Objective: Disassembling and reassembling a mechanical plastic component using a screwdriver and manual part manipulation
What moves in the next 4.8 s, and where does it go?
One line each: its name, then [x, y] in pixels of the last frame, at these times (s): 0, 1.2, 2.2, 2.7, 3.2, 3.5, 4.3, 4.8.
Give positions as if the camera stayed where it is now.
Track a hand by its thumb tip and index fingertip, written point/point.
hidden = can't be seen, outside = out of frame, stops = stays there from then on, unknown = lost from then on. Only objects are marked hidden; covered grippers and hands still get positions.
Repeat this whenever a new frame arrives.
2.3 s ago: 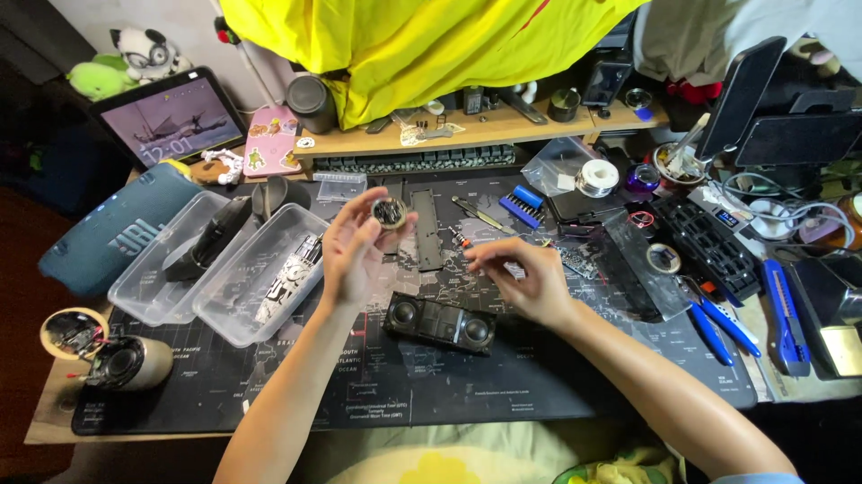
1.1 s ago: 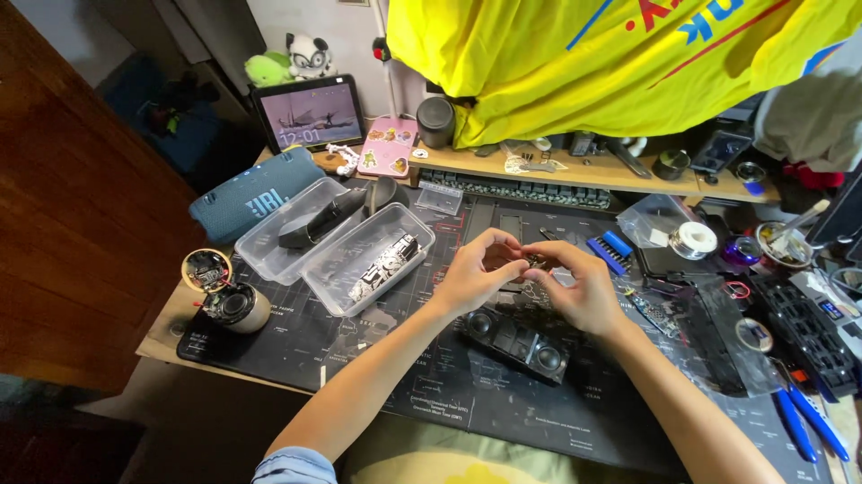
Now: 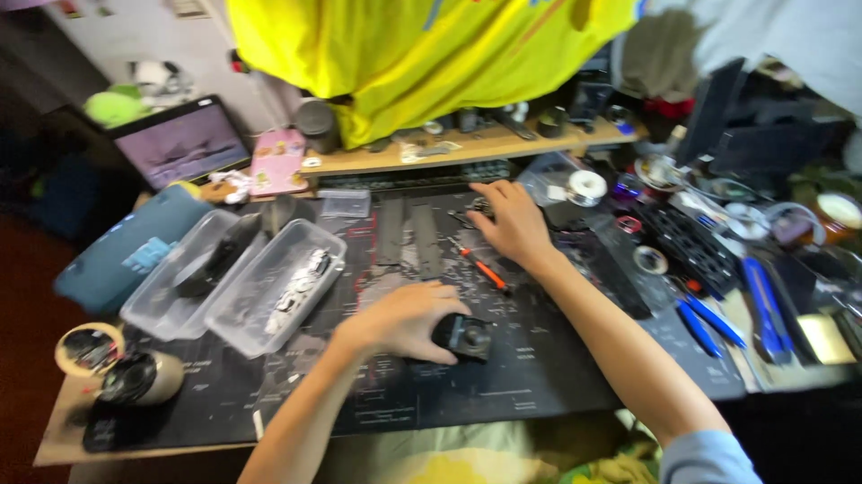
black rectangular speaker housing: [442, 332] [433, 279] [429, 268] [438, 273] [441, 273] [440, 260] [433, 268] [422, 258]
orange and black screwdriver: [485, 270] [515, 202] [526, 206] [534, 207] [550, 203] [562, 193] [556, 194] [549, 198]
left hand: [452, 367]/[464, 318] [425, 254]/[434, 247] [419, 252]/[433, 240] [448, 265]/[441, 233] [465, 282]/[435, 224] [447, 275]/[440, 221] [440, 267]/[439, 235] [423, 242]/[428, 234]
right hand: [472, 218]/[472, 187] [507, 218]/[524, 186] [530, 202]/[537, 192] [532, 204]/[541, 193] [544, 195]/[549, 189] [566, 184]/[564, 187] [559, 185]/[561, 186] [554, 188]/[558, 184]

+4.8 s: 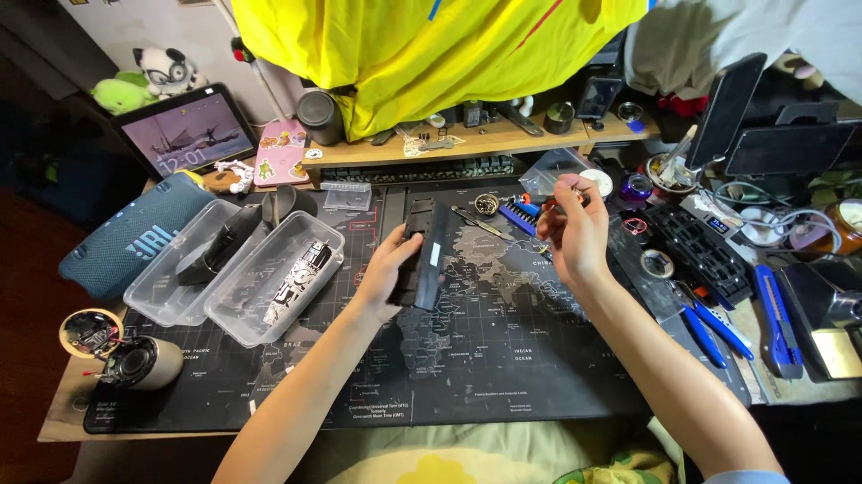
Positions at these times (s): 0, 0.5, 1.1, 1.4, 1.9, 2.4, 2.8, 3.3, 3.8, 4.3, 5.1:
black rectangular speaker housing: [422, 255] [436, 278] [439, 288] [438, 279] [433, 258] [435, 260] [421, 256] [404, 238] [409, 241] [412, 244] [405, 241]
orange and black screwdriver: [550, 200] [521, 225] [511, 223] [508, 230] [495, 251] [476, 272] [473, 277] [461, 287] [458, 290] [463, 287] [454, 285]
left hand: [423, 239]/[428, 231] [456, 270]/[443, 236] [448, 278]/[440, 227] [438, 261]/[454, 236] [415, 238]/[439, 224] [420, 240]/[433, 227] [416, 239]/[413, 215] [401, 240]/[394, 196] [403, 241]/[399, 199] [406, 236]/[400, 195] [398, 244]/[395, 194]
right hand: [560, 188]/[563, 184] [522, 216]/[535, 197] [508, 224]/[537, 188] [509, 226]/[540, 183] [500, 249]/[530, 217] [471, 274]/[481, 254] [469, 280]/[467, 270] [463, 280]/[461, 309] [455, 291]/[450, 300] [458, 292]/[457, 285] [449, 277]/[459, 306]

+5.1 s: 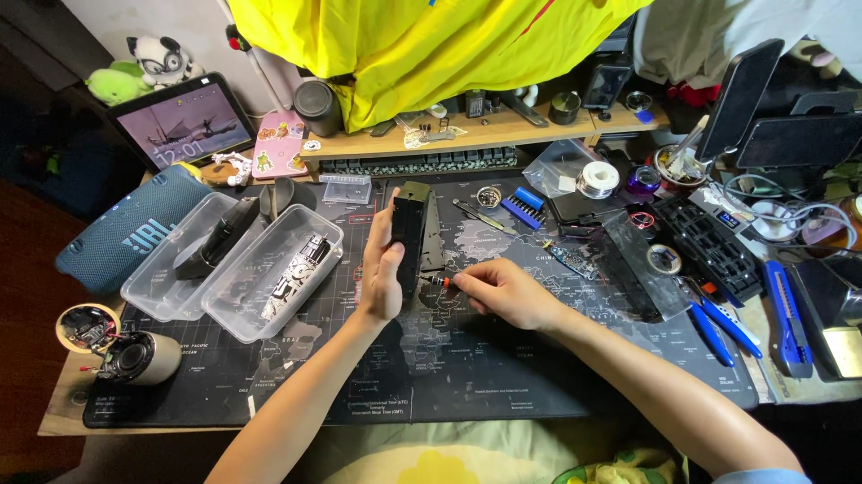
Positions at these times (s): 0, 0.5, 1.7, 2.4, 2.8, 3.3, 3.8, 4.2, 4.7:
right hand: [454, 275]/[463, 305] [454, 289]/[446, 275] [459, 286]/[462, 279] stops

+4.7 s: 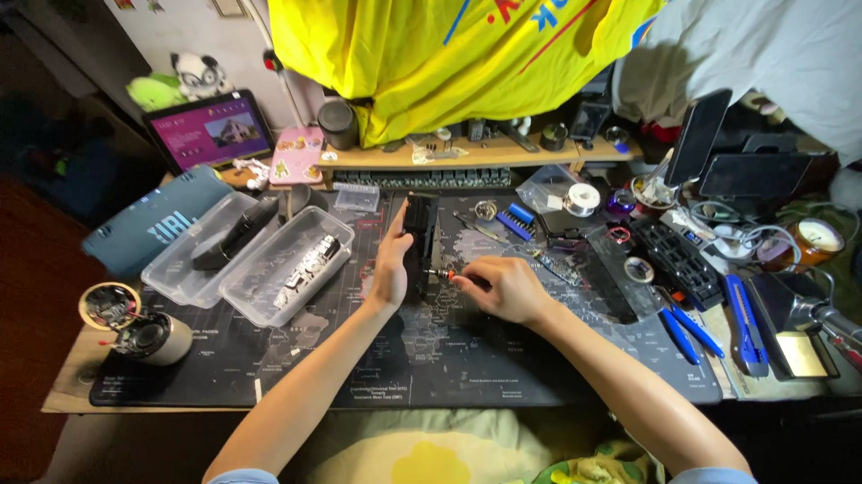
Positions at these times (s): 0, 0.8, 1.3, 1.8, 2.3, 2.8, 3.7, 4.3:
black rectangular speaker housing: [419, 243] [419, 241] [421, 244] [417, 249] [406, 243] [407, 235] [387, 223] [397, 226]
orange and black screwdriver: [462, 277] [464, 277] [466, 279] [464, 280] [468, 274] [489, 241] [476, 245] [468, 247]
left hand: [408, 237]/[409, 199] [408, 237]/[408, 200] [408, 239]/[409, 201] [406, 243]/[406, 206] [397, 235]/[394, 202] [396, 228]/[384, 188] [372, 216]/[357, 178] [375, 216]/[398, 202]
right hand: [456, 281]/[464, 279] [456, 283]/[462, 276] [456, 280]/[466, 279] [455, 282]/[466, 279] [460, 281]/[462, 273] [489, 253]/[473, 229] [452, 268]/[451, 263] [466, 255]/[456, 225]

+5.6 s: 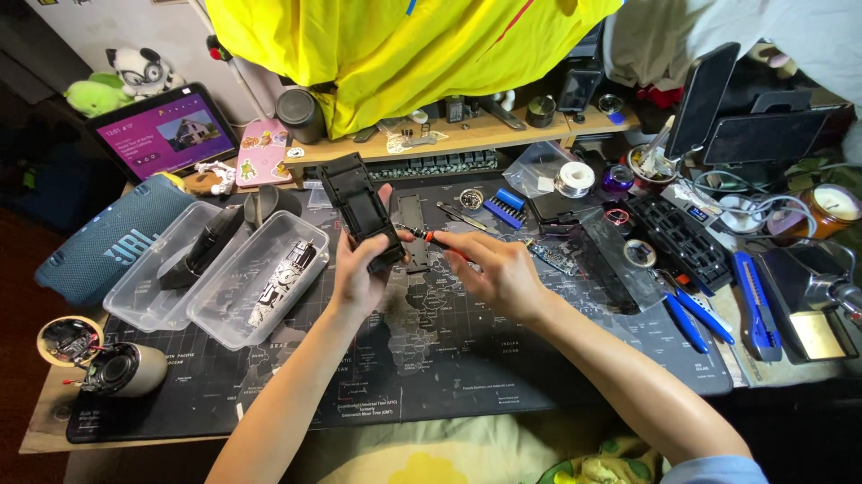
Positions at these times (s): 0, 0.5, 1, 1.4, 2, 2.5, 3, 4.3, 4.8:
black rectangular speaker housing: [361, 211] [365, 214] [368, 213] [387, 226] [386, 230] [392, 236] stops
orange and black screwdriver: [439, 239] [437, 249] [437, 250] [446, 256] [439, 261] [434, 268] stops
left hand: [389, 236]/[379, 196] [397, 245]/[381, 206] [398, 246]/[378, 205] [404, 263]/[375, 192] [401, 261]/[364, 193] [400, 263]/[369, 200] [401, 266]/[373, 203] stops
right hand: [450, 252]/[435, 237] [444, 257]/[432, 248] [444, 257]/[428, 245] [454, 249]/[439, 259] [441, 264]/[429, 257] [433, 265]/[425, 283] [435, 270]/[426, 260] [434, 274]/[430, 287] [439, 273]/[440, 277]

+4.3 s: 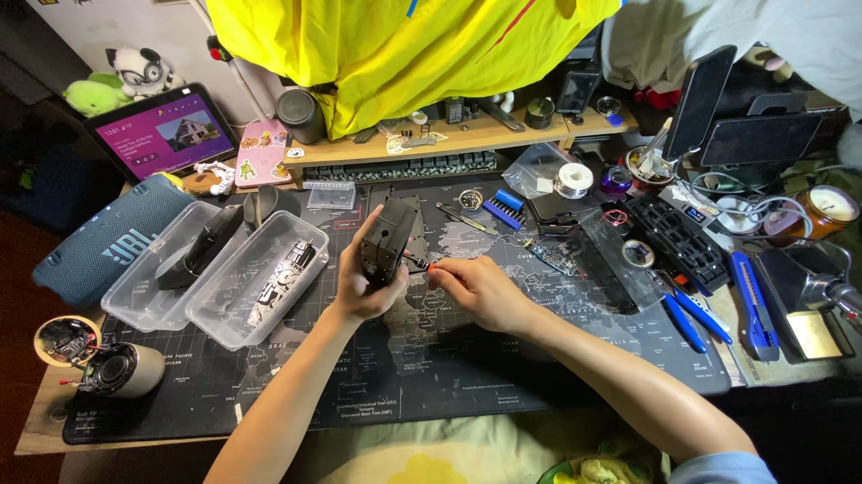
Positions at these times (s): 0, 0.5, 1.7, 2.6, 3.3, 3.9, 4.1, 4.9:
left hand: [405, 269]/[381, 211] [407, 267]/[385, 209] [407, 265]/[386, 208] [408, 267]/[387, 208] [409, 262]/[400, 224] [406, 268]/[382, 215] stops
right hand: [434, 275]/[430, 288] [439, 274]/[440, 278] [439, 273]/[439, 275] [439, 272]/[442, 276] [451, 270]/[447, 266] [439, 259]/[433, 291] [436, 264]/[426, 288] [438, 262]/[437, 286]

